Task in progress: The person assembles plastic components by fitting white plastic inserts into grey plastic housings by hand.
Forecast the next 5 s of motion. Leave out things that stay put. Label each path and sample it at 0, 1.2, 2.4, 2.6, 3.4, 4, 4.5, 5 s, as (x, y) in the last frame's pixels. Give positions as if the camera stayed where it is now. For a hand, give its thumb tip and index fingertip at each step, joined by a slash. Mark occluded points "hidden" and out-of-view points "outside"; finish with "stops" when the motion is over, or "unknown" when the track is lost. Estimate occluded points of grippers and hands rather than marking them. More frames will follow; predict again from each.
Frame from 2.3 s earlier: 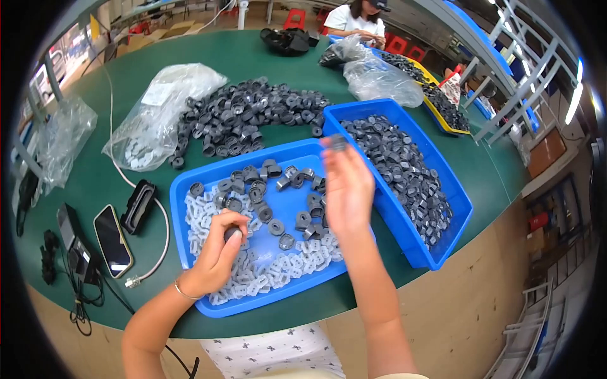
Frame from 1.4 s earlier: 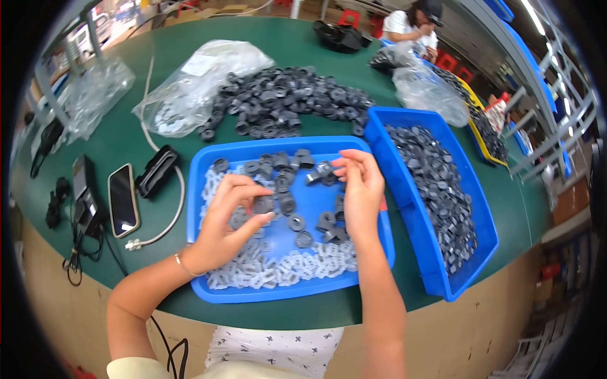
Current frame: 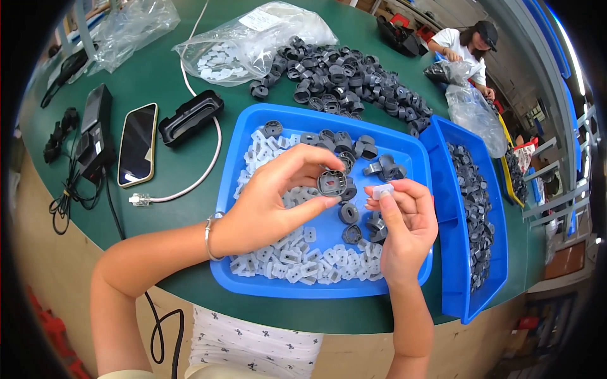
grey plastic housing: (332, 183) (333, 221) (339, 238) (342, 235) (341, 220) (451, 155) hidden hidden
white plastic insert: (382, 191) (341, 217) hidden hidden (340, 220) hidden hidden hidden
handful of grey housings: hidden hidden hidden hidden hidden (381, 177) (381, 173) (382, 146)
left hand: (326, 203)/(339, 166) (332, 236)/(333, 212) (334, 243)/(351, 226) (332, 239)/(360, 217) (330, 233)/(350, 210) (326, 208)/(338, 175) (322, 199)/(335, 176) (329, 164)/(345, 166)
right hand: (384, 199)/(393, 183) (342, 224)/(352, 222) (346, 235)/(348, 220) (346, 228)/(346, 213) (354, 225)/(343, 196) (455, 176)/(444, 153) (374, 179)/(387, 155) (372, 146)/(378, 138)

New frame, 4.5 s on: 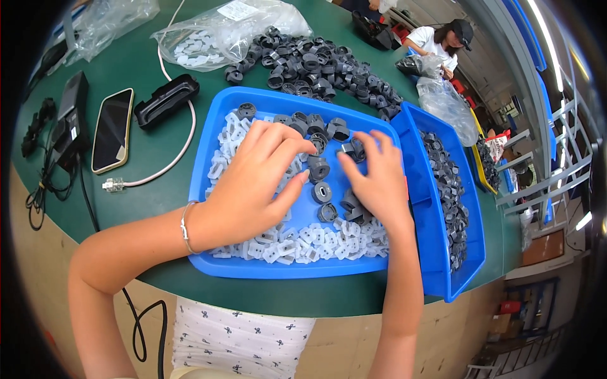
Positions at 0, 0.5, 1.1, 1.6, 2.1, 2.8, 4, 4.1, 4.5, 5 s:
handful of grey housings: (356, 150) (358, 113) (242, 108) (270, 125) (268, 138) (276, 173) hidden hidden hidden hidden
handful of white inserts: hidden hidden hidden (255, 225) (330, 197) (352, 209) (364, 211) (363, 212) (357, 214) (355, 214)
white plastic insert: hidden hidden hidden hidden hidden (335, 171) (319, 202) (319, 204) hidden hidden
left hand: (297, 175)/(310, 151) (305, 135)/(320, 141) (238, 78)/(257, 86) (260, 100)/(270, 92) (268, 113)/(285, 108) (294, 125)/(314, 149) (309, 224)/(321, 189) (309, 224)/(322, 188) (307, 224)/(324, 188) (309, 225)/(330, 194)
right hand: (347, 160)/(361, 137) (347, 123)/(352, 117) (253, 237)/(274, 207) (253, 241)/(258, 221) (333, 164)/(304, 162) (343, 173)/(331, 163) (330, 204)/(335, 196) (329, 207)/(334, 197) (322, 205)/(337, 188) (326, 207)/(320, 208)

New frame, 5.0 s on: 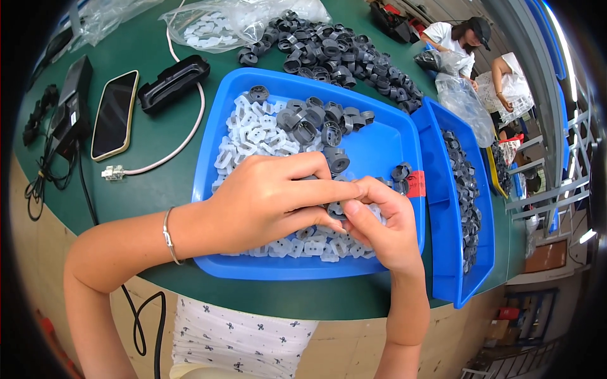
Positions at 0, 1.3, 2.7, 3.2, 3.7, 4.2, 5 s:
handful of white inserts: (377, 213) (378, 219) (382, 214) (390, 222) hidden hidden (375, 213)
grey plastic housing: hidden hidden hidden (330, 187) (357, 193) (350, 203) (333, 196)
white plastic insert: hidden hidden (371, 167) (354, 186) (378, 178) (363, 185) (339, 196)
left hand: (325, 223)/(351, 191) (331, 230)/(357, 194) (324, 150)/(335, 147) (330, 212)/(342, 172) (342, 194)/(359, 169) (351, 195)/(348, 202) (325, 215)/(331, 182)
right hand: (345, 205)/(338, 205) (356, 217)/(340, 196) (383, 166)/(358, 153) (355, 203)/(351, 178) (381, 186)/(387, 171) (360, 190)/(368, 181) (346, 200)/(351, 199)

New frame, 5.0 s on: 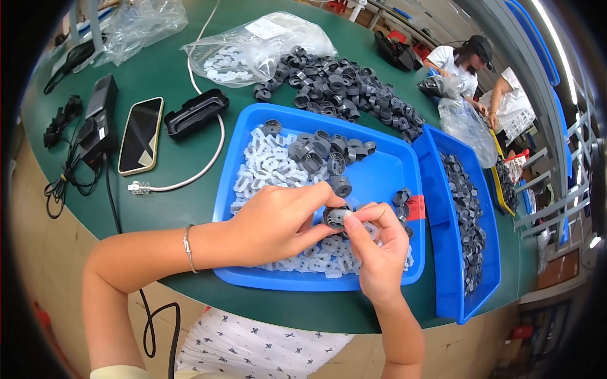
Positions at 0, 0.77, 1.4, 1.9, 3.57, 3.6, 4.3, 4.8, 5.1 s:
handful of white inserts: (373, 232) (367, 235) (372, 237) (376, 240) hidden hidden hidden (363, 251) (366, 252)
grey plastic housing: (336, 217) (328, 234) (338, 229) (336, 227) (342, 225) (344, 224) (342, 229) (337, 228) (336, 223)
white plastic insert: (340, 217) hidden hidden hidden (342, 226) (345, 224) (343, 229) hidden hidden
left hand: (328, 234)/(333, 205) (313, 233)/(346, 224) (318, 225)/(353, 215) (324, 239)/(352, 218) (335, 244)/(353, 217) (336, 243)/(355, 211) (330, 248)/(351, 219) (328, 237)/(334, 221) (326, 233)/(331, 216)
right hand: (347, 221)/(351, 220) (339, 231)/(333, 220) (349, 229)/(336, 215) (347, 230)/(345, 215) (353, 224)/(337, 225) (360, 220)/(341, 222) (345, 237)/(342, 217) (340, 238)/(341, 221) (337, 233)/(334, 218)

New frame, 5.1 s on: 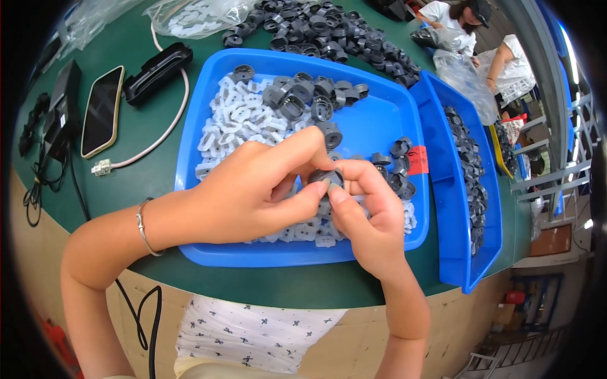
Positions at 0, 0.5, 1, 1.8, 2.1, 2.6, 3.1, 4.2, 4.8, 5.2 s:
handful of white inserts: (366, 216) (371, 218) (376, 221) (450, 174) (406, 190) hidden hidden hidden (368, 218) (373, 215)
grey plastic housing: (326, 180) (349, 178) (350, 201) hidden hidden hidden hidden hidden hidden hidden
grey plastic housing: hidden hidden hidden (281, 144) (288, 164) (318, 174) (312, 161) (330, 189) (320, 209) (329, 195)
white plastic insert: hidden hidden hidden hidden (394, 151) (360, 169) (354, 187) (336, 188) hidden hidden
left hand: (315, 193)/(320, 172) (322, 189)/(345, 162) (332, 227)/(351, 183) (303, 154)/(317, 112) (305, 125)/(320, 135) (317, 198)/(340, 156) (312, 188)/(325, 134) (313, 212)/(324, 174) (317, 213)/(323, 192) (317, 227)/(342, 219)
right hand: (329, 193)/(324, 174) (341, 190)/(349, 171) (343, 200)/(367, 188) (467, 150)/(453, 134) (414, 152)/(387, 134) (371, 165)/(353, 162) (348, 194)/(350, 174) (344, 192)/(350, 189) (328, 200)/(343, 198) (331, 218)/(333, 203)

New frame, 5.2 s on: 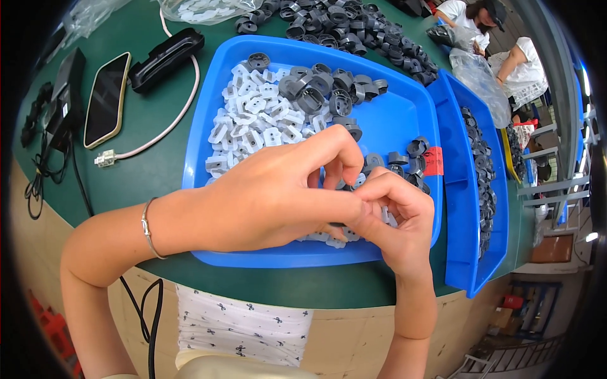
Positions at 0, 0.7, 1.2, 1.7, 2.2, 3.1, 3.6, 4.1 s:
handful of white inserts: (388, 217) hidden hidden (468, 192) hidden hidden hidden hidden
grey plastic housing: (343, 194) (342, 207) (340, 203) hidden hidden hidden hidden hidden
left hand: (329, 227)/(356, 221) (329, 224)/(355, 206) (327, 217)/(364, 188) (328, 171)/(365, 125) (279, 186)/(288, 167) (334, 120)/(340, 119) (295, 102)/(299, 84) (293, 111)/(294, 97)
right hand: (344, 218)/(348, 203) (352, 209)/(342, 181) (347, 202)/(342, 176) (494, 164)/(488, 145) (362, 190)/(347, 188) (337, 145)/(358, 112) (342, 159)/(361, 114) (356, 181)/(371, 169)

